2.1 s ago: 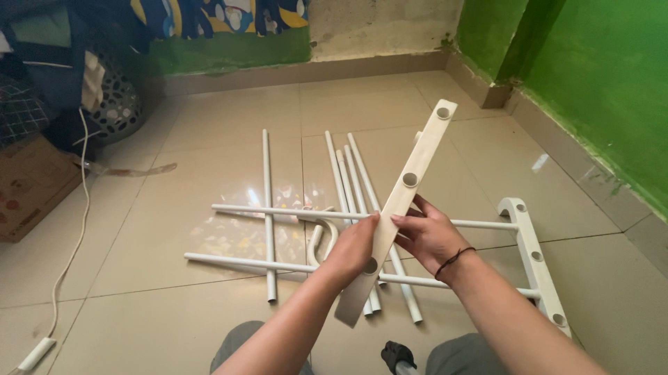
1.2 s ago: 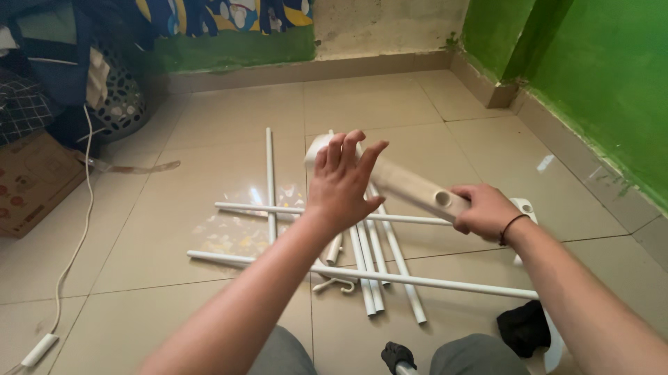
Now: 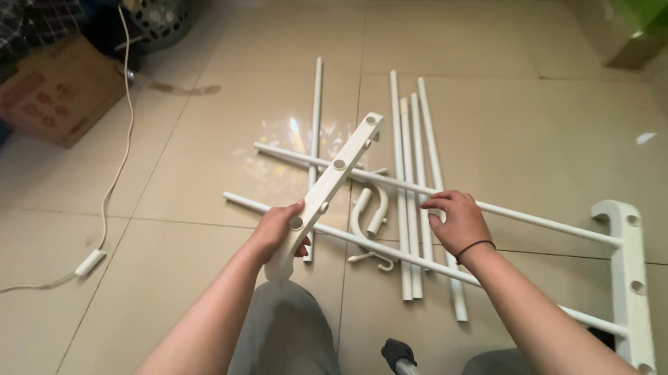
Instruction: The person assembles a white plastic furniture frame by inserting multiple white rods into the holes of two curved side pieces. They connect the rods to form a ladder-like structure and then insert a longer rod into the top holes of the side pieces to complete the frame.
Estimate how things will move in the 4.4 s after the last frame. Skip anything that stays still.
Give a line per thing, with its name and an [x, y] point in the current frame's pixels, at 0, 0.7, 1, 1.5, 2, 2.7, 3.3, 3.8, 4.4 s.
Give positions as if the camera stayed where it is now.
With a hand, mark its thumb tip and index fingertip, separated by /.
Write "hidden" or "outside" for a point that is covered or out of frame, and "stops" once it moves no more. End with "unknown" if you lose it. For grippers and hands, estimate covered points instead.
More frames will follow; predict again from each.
white curved plastic side piece: [332, 179] [291, 165] [276, 166] [258, 159] [227, 149] [236, 168] [234, 182] [243, 160] [253, 159]
thin white rod: [407, 257] [394, 247] [396, 249] [397, 248] [403, 240] [420, 244] [404, 240] [402, 227] [405, 232]
thin white rod: [428, 192] [393, 141] stops
left hand: [301, 202]/[309, 222] [266, 189]/[274, 208] [255, 189]/[265, 205] [244, 187]/[250, 198] [210, 172]/[219, 185] [219, 194]/[220, 208] [209, 212]/[211, 229] [219, 190]/[224, 206] [228, 188]/[229, 205]
right hand: [432, 217]/[424, 208] [398, 248]/[396, 221] [396, 258]/[391, 240] [405, 256]/[399, 245] [395, 243]/[405, 243] [433, 257]/[442, 255] [367, 243]/[369, 244] [356, 222]/[353, 213] [363, 228]/[358, 220]

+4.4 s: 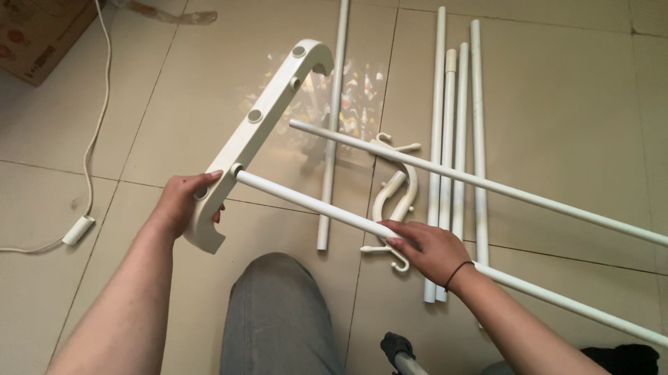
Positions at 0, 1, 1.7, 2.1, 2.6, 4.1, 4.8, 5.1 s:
white curved plastic side piece: [250, 132] [253, 149] [260, 154] [277, 158] [283, 158] [275, 168] [279, 152] [279, 146]
thin white rod: [444, 253] [449, 255] [452, 257] [458, 259] [464, 257] [471, 264] stops
left hand: [218, 174]/[221, 192] [228, 214]/[231, 207] [243, 215]/[244, 205] [251, 217]/[254, 209] [259, 217]/[262, 207] [266, 218]/[250, 206] [265, 206]/[263, 194] [265, 209]/[262, 194]
right hand: [389, 240]/[382, 223] [392, 245]/[383, 227] [399, 249]/[386, 225] [410, 251]/[395, 227] [411, 249]/[398, 225] [405, 247]/[405, 235] [392, 240]/[387, 222] [394, 244]/[374, 216]

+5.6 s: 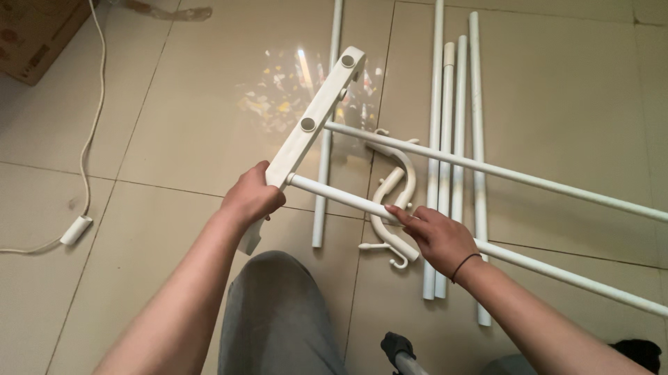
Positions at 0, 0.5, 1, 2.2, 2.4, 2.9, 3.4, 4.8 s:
white curved plastic side piece: [303, 135] [307, 142] [323, 144] [337, 148] stops
thin white rod: [485, 248] [493, 248] [500, 245] [514, 255] [514, 254] [518, 253] outside outside
thick white tube: [327, 141] [327, 141] [327, 141] [194, 117] [211, 115] [286, 79] outside [623, 300]
left hand: [273, 198]/[275, 181] [296, 203]/[289, 188] [316, 198]/[302, 187] [192, 216]/[169, 207] [214, 223]/[191, 207] [270, 220]/[267, 197] [499, 333]/[504, 274] [427, 262]/[421, 249]
right hand: [409, 231]/[386, 206] [415, 233]/[394, 207] [428, 228]/[411, 206] [435, 231]/[414, 210] [433, 229]/[413, 209] [427, 225]/[428, 199] [511, 294]/[507, 238] [560, 285]/[560, 239]

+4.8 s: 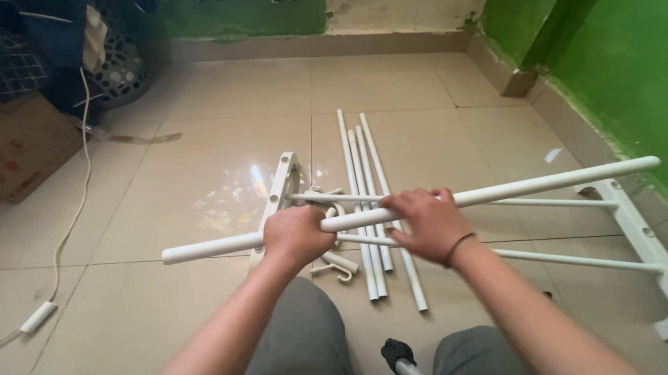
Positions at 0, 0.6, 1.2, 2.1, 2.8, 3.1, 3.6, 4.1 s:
thick white tube: [402, 211] [413, 243] [427, 210] [422, 204] [413, 191] [385, 190] [479, 148] [417, 151]
black cloth: [530, 326] [530, 326] [520, 365] [492, 193] [513, 179] [526, 196] [473, 148] [586, 162]
left hand: [324, 235]/[322, 233] [317, 245]/[318, 235] [335, 239]/[331, 235] [395, 221]/[353, 212] [390, 212]/[349, 204] [359, 208]/[326, 200] [413, 168]/[378, 157] [362, 166]/[333, 150]
right hand: [400, 233]/[391, 207] [532, 278]/[563, 254] [518, 362]/[516, 349] [487, 201]/[496, 196] [510, 179]/[506, 169] [522, 193]/[525, 185] [463, 156]/[456, 140] [577, 166]/[569, 146]

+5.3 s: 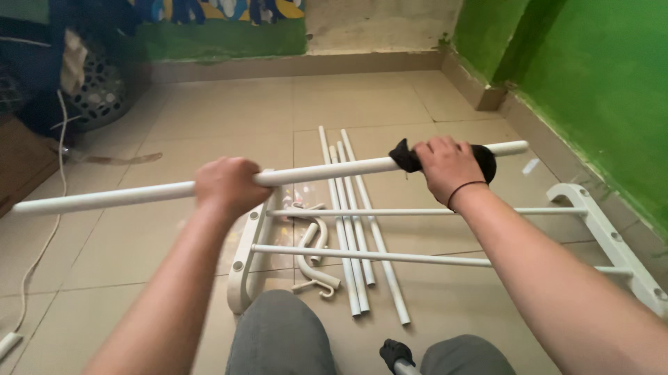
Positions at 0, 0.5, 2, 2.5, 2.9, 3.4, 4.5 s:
thick white tube: [282, 177] [347, 176] [283, 161] [297, 89] [310, 98] [374, 179] [377, 201]
black cloth: [433, 159] [401, 163] [528, 195] [431, 118] [413, 165] [479, 167] [418, 201]
left hand: [268, 187]/[256, 184] [374, 183]/[359, 177] [279, 174]/[264, 158] [320, 89]/[329, 98] [353, 114]/[359, 116] [242, 169]/[273, 170] [249, 197]/[285, 197]
right hand: [432, 164]/[417, 154] [394, 177]/[382, 161] [537, 183]/[536, 170] [440, 109]/[443, 93] [399, 166]/[416, 173] [460, 163]/[470, 168] [408, 205]/[420, 199]

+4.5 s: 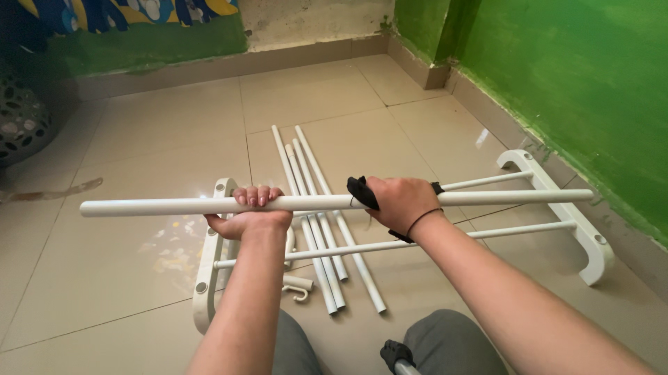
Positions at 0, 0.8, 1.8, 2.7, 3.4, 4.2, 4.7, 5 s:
thick white tube: [336, 202] [323, 206] [303, 210] [359, 218] [274, 208] [273, 221] [317, 219] [333, 216]
black cloth: [376, 198] [407, 198] [487, 186] [355, 216] [460, 195] [501, 189] [450, 184] [400, 198]
left hand: [202, 213]/[240, 209] [180, 220]/[222, 212] [150, 226]/[190, 222] [218, 215]/[264, 220] [123, 228]/[176, 216] [122, 243]/[168, 233] [165, 244]/[191, 245] [182, 234]/[215, 230]
right hand: [367, 202]/[378, 196] [400, 205]/[405, 196] [467, 198]/[476, 192] [354, 222]/[353, 204] [451, 204]/[455, 195] [482, 200]/[483, 187] [452, 196]/[433, 183] [403, 213]/[385, 195]

